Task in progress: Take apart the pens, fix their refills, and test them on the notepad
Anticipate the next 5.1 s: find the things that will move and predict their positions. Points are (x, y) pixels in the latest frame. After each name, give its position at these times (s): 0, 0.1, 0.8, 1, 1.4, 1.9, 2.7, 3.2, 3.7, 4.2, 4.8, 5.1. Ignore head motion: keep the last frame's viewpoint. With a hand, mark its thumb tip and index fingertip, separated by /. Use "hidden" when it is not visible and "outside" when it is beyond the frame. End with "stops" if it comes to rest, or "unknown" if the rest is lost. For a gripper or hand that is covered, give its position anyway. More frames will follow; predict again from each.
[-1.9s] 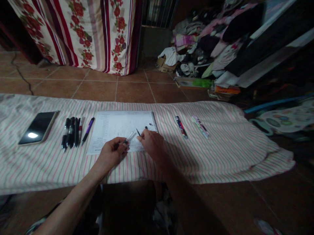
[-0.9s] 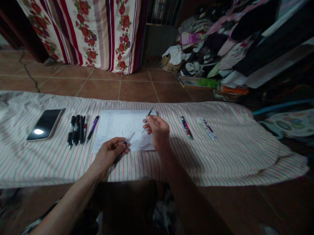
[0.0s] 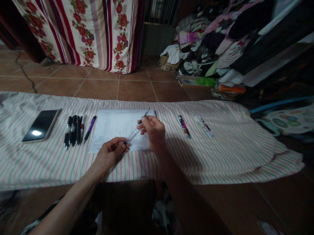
clear pen barrel: (128, 140) (128, 140) (127, 140) (127, 140) (126, 140) (123, 141) (124, 140) (123, 140) (123, 139) (126, 137) (132, 135) (131, 134)
thin pen refill: (142, 119) (142, 119) (142, 119) (141, 120) (137, 122) (130, 128) (127, 135) (126, 135) (126, 135) (128, 132) (134, 131) (133, 130)
left hand: (130, 143)/(128, 141) (130, 143)/(128, 141) (130, 144)/(128, 141) (130, 143)/(128, 141) (130, 143)/(128, 141) (128, 141)/(126, 138) (127, 141)/(126, 139) (127, 141)/(125, 138) (127, 141)/(126, 138) (129, 139)/(128, 136) (136, 138)/(134, 136) (135, 136)/(133, 135)
right hand: (142, 117)/(142, 120) (142, 117)/(142, 120) (142, 117)/(142, 120) (141, 118)/(141, 121) (138, 121)/(137, 123) (131, 126)/(129, 128) (132, 125)/(130, 125) (130, 128)/(128, 128) (129, 127)/(128, 129) (156, 121)/(155, 119) (158, 124)/(156, 122) (159, 124)/(156, 121)

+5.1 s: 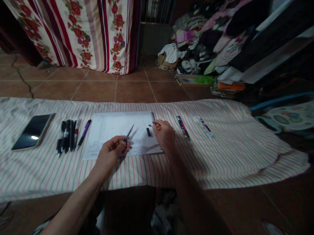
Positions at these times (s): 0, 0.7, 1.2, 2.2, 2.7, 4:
clear pen barrel: (126, 139) (124, 140) (125, 140) (128, 143) (121, 142) (118, 142)
thin pen refill: (129, 134) (127, 134) (128, 134) (131, 137) (124, 136) (121, 136)
black pen grip sleeve: (149, 132) (149, 132) (149, 132) (149, 132) (151, 131) (137, 125)
left hand: (130, 141)/(128, 139) (127, 142)/(125, 140) (127, 143)/(127, 141) (131, 145)/(129, 144) (125, 145)/(124, 142) (121, 145)/(121, 143)
right hand: (156, 126)/(153, 122) (153, 127)/(150, 124) (153, 126)/(151, 124) (151, 129)/(148, 128) (148, 132)/(148, 131) (137, 124)/(137, 121)

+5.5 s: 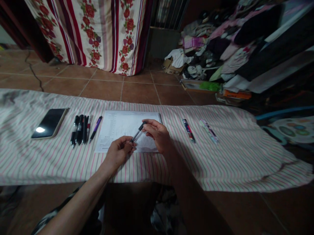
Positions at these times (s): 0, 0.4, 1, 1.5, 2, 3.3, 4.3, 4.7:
black pen grip sleeve: (141, 127) (142, 127) (142, 128) (141, 127) (141, 128) (135, 132) (141, 132) (138, 131)
left hand: (136, 142)/(135, 141) (136, 142)/(136, 141) (136, 142)/(135, 142) (135, 142)/(135, 141) (136, 141)/(136, 141) (135, 140)/(136, 142) (142, 139)/(143, 142) (137, 140)/(138, 140)
right hand: (143, 125)/(143, 122) (144, 125)/(143, 122) (144, 126)/(143, 123) (143, 126)/(143, 122) (143, 127)/(142, 123) (135, 134)/(132, 131) (142, 131)/(137, 128) (137, 131)/(136, 134)

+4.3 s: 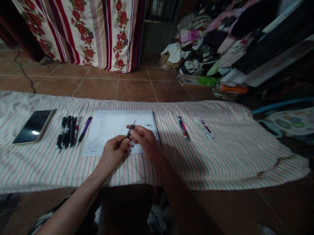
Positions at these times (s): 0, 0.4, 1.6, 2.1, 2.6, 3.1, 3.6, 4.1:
clear pen barrel: (125, 138) (121, 138) (115, 139) (116, 139) stops
black pen grip sleeve: (130, 132) (127, 131) (120, 132) (121, 132) stops
silver pen tip cone: (149, 126) (149, 126) (149, 126) (149, 126) (149, 126) (148, 124) (149, 121) (153, 119)
left hand: (132, 140)/(133, 142) (126, 140)/(128, 141) (119, 141)/(122, 141) (122, 140)/(123, 142) stops
right hand: (131, 131)/(127, 128) (125, 131)/(125, 134) (118, 131)/(122, 135) (120, 130)/(118, 129) (118, 133)/(123, 138) (150, 126)/(147, 121) (150, 124)/(148, 119) (153, 119)/(152, 118)

